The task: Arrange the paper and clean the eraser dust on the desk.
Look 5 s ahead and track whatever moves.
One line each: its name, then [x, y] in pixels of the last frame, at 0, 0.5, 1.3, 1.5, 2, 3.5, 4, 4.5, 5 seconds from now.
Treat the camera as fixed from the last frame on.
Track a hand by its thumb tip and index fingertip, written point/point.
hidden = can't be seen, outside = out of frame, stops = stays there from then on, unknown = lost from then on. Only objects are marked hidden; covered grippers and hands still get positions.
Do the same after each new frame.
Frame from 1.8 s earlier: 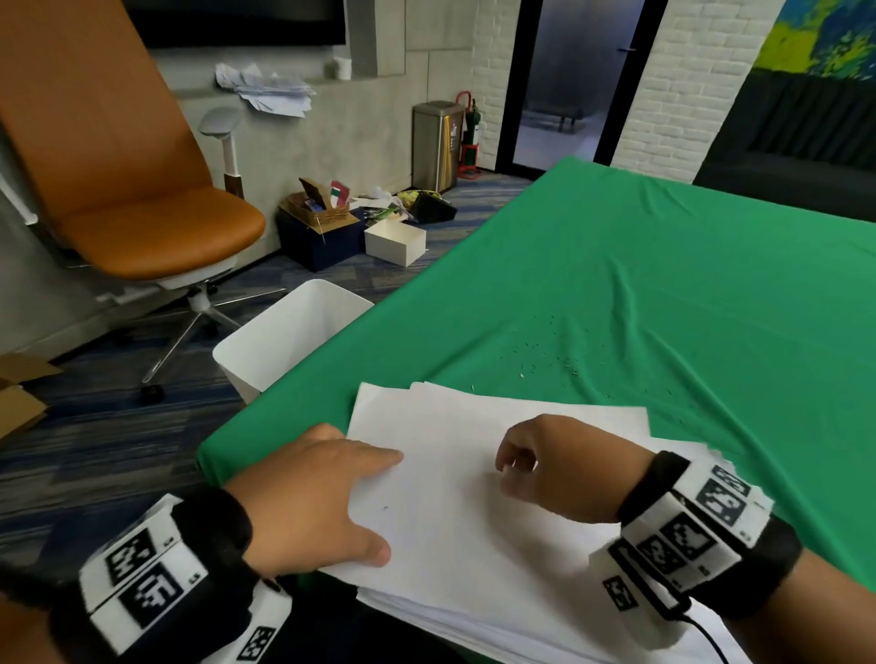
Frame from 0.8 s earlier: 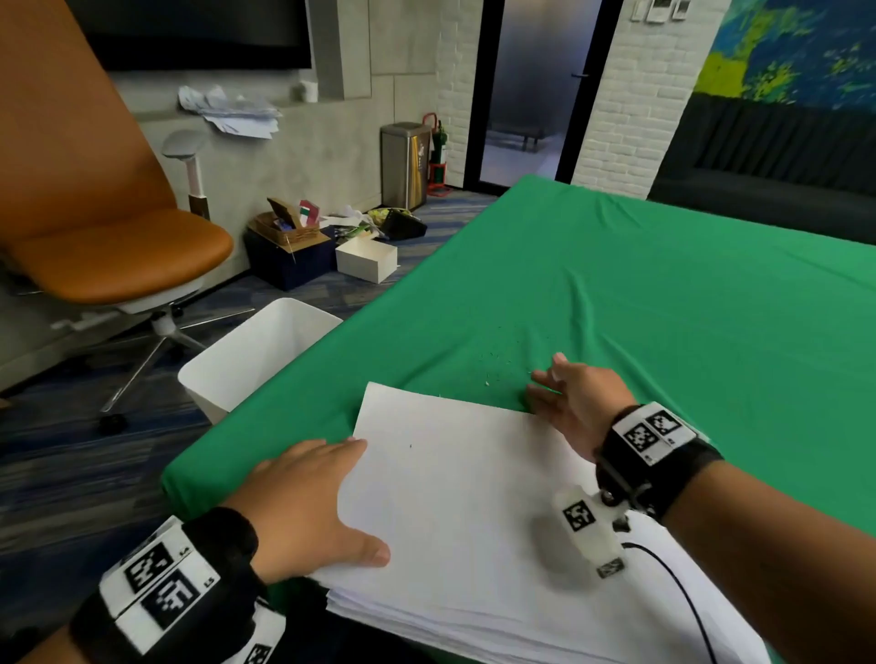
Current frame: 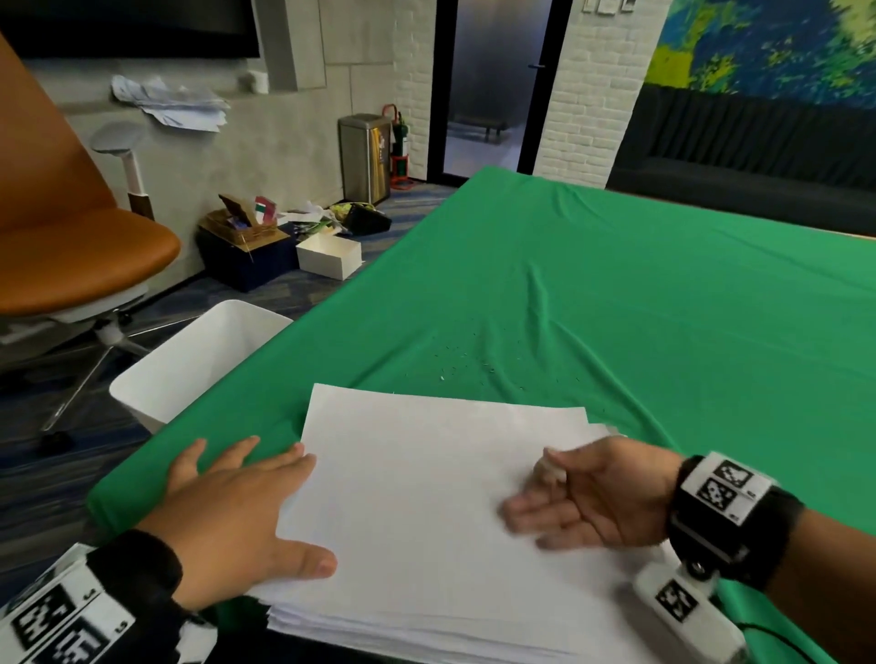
stack of white paper: [472, 513] [474, 527] [492, 535] [490, 526] [541, 468] [675, 313] [809, 474] [748, 488] [748, 488]
small white eraser: [550, 472] [576, 477] [617, 486] [628, 488] [634, 377] hidden hidden hidden hidden
left hand: [343, 564]/[320, 448] [347, 557]/[317, 437] [338, 535]/[336, 480] [344, 528]/[338, 477] [453, 387]/[461, 262] [472, 368]/[472, 312] [426, 446]/[433, 425] [392, 527]/[347, 411] unknown
right hand: [534, 459]/[548, 480] [587, 408]/[579, 424] [653, 460]/[666, 485] [606, 484]/[624, 504] [606, 394]/[630, 387] [748, 345]/[733, 345] [868, 437]/[872, 456] [770, 424]/[737, 421] [638, 406]/[650, 379]

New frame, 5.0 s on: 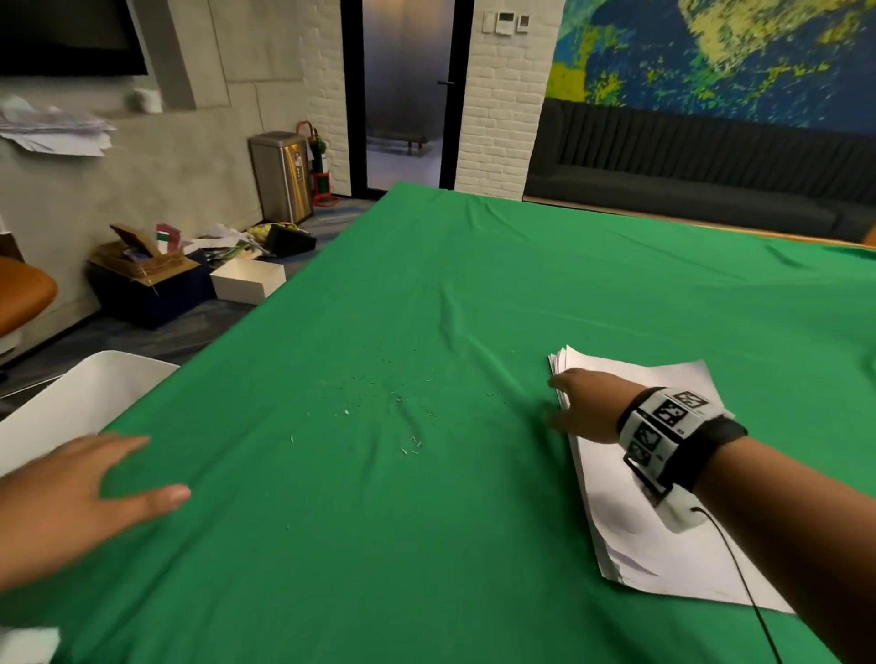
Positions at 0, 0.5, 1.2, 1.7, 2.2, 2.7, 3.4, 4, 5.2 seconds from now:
right hand: [542, 415]/[553, 385] [415, 466]/[439, 396] [415, 366]/[450, 329] [382, 338]/[430, 315] [424, 308]/[471, 301] [343, 354]/[374, 312] [465, 381]/[528, 363] [398, 400]/[494, 372] [281, 440]/[349, 366]

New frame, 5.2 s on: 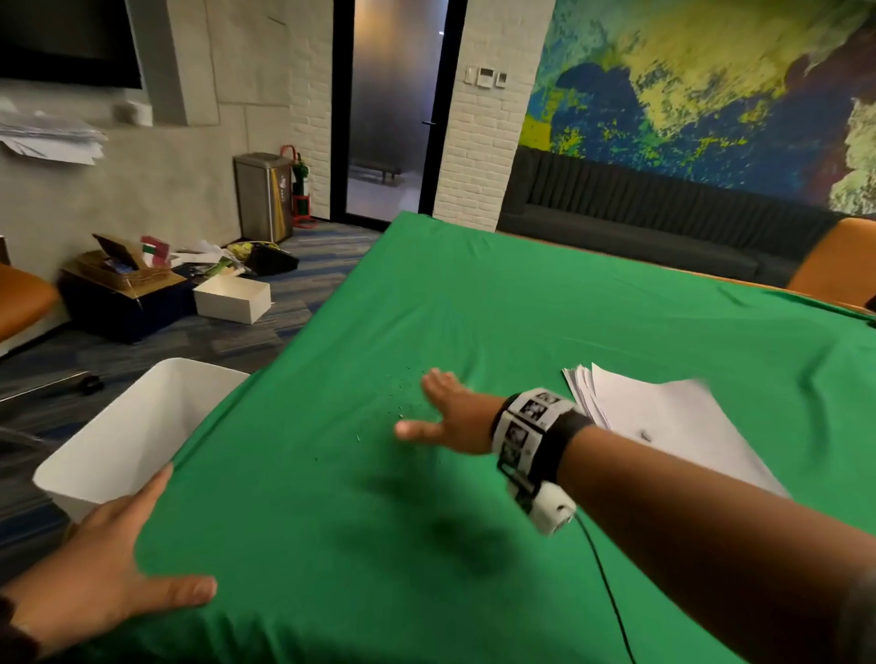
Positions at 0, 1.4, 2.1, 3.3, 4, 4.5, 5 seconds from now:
left hand: [207, 606]/[168, 465] [212, 590]/[166, 458] [217, 594]/[163, 453] [214, 595]/[164, 448] [207, 595]/[164, 460] [213, 596]/[169, 460] [218, 598]/[199, 472]
right hand: [397, 433]/[430, 374] [442, 366]/[480, 352] [388, 405]/[379, 373] [348, 362]/[354, 319] [317, 366]/[333, 323] [287, 406]/[291, 348] [415, 388]/[433, 343]

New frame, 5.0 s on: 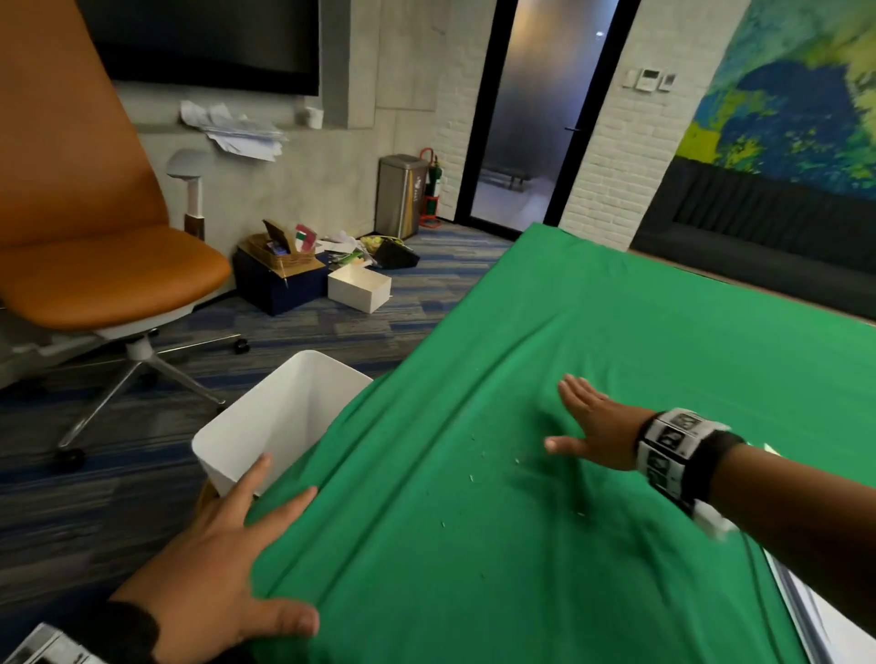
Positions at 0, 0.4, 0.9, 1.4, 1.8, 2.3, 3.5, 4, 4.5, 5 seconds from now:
left hand: [321, 637]/[320, 483] [333, 626]/[305, 518] outside/[451, 652] outside/[422, 540] outside/[626, 646] outside/[646, 585] [541, 610]/[552, 471] outside/[621, 572] outside/[687, 582] [681, 654]/[635, 504]
right hand: [546, 441]/[564, 383] [585, 595]/[592, 492] outside outside outside outside outside/[749, 655] outside/[705, 555] outside/[702, 556] outside/[700, 556]

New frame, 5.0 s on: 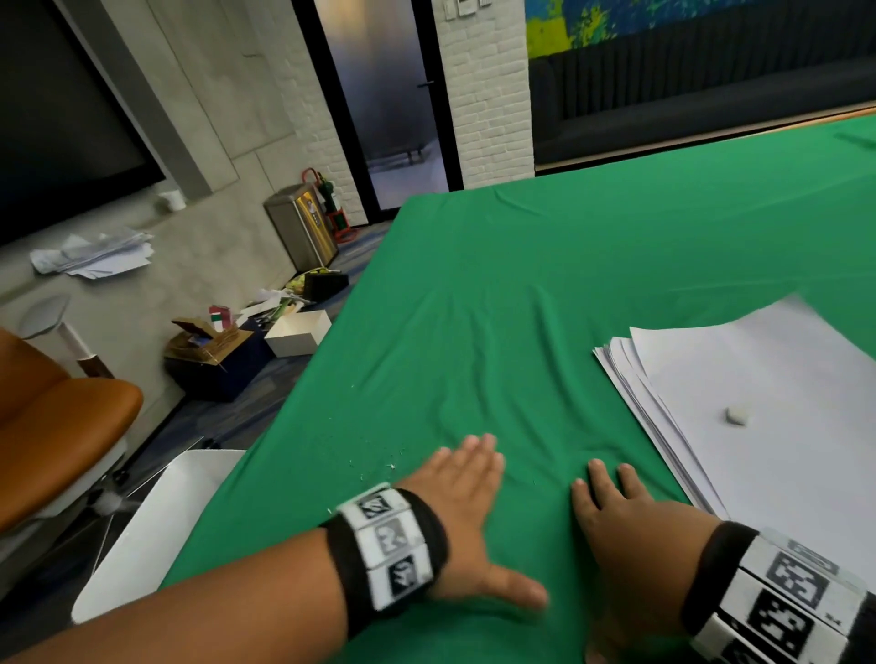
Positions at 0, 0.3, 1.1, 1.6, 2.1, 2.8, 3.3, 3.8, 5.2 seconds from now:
left hand: [542, 599]/[500, 457] [548, 580]/[511, 457] [493, 540]/[453, 437] [540, 511]/[489, 409] [501, 479]/[448, 396] [483, 426]/[451, 370] [244, 519]/[216, 456] outside/[126, 595] outside/[133, 608]
right hand: [601, 627]/[577, 474] [595, 544]/[574, 476] [558, 529]/[571, 416] unknown

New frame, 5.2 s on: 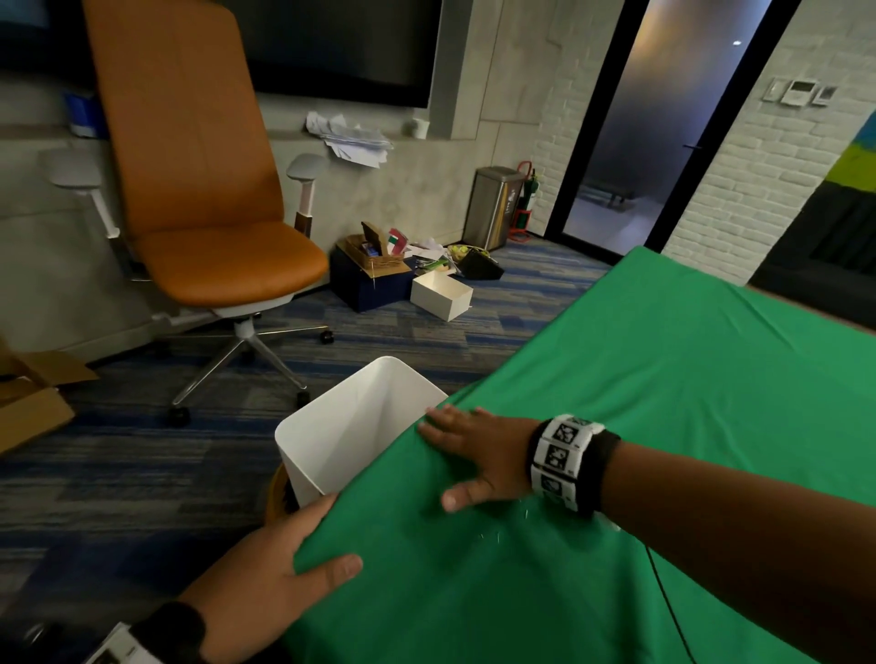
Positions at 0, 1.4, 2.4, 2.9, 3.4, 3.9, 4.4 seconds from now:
left hand: [362, 562]/[366, 483] outside [408, 592]/[448, 457] [455, 623]/[526, 501] [468, 564]/[553, 472] [540, 642]/[612, 540] outside/[690, 656]
right hand: [444, 506]/[423, 425] outside/[770, 649] outside outside outside outside outside/[722, 649]

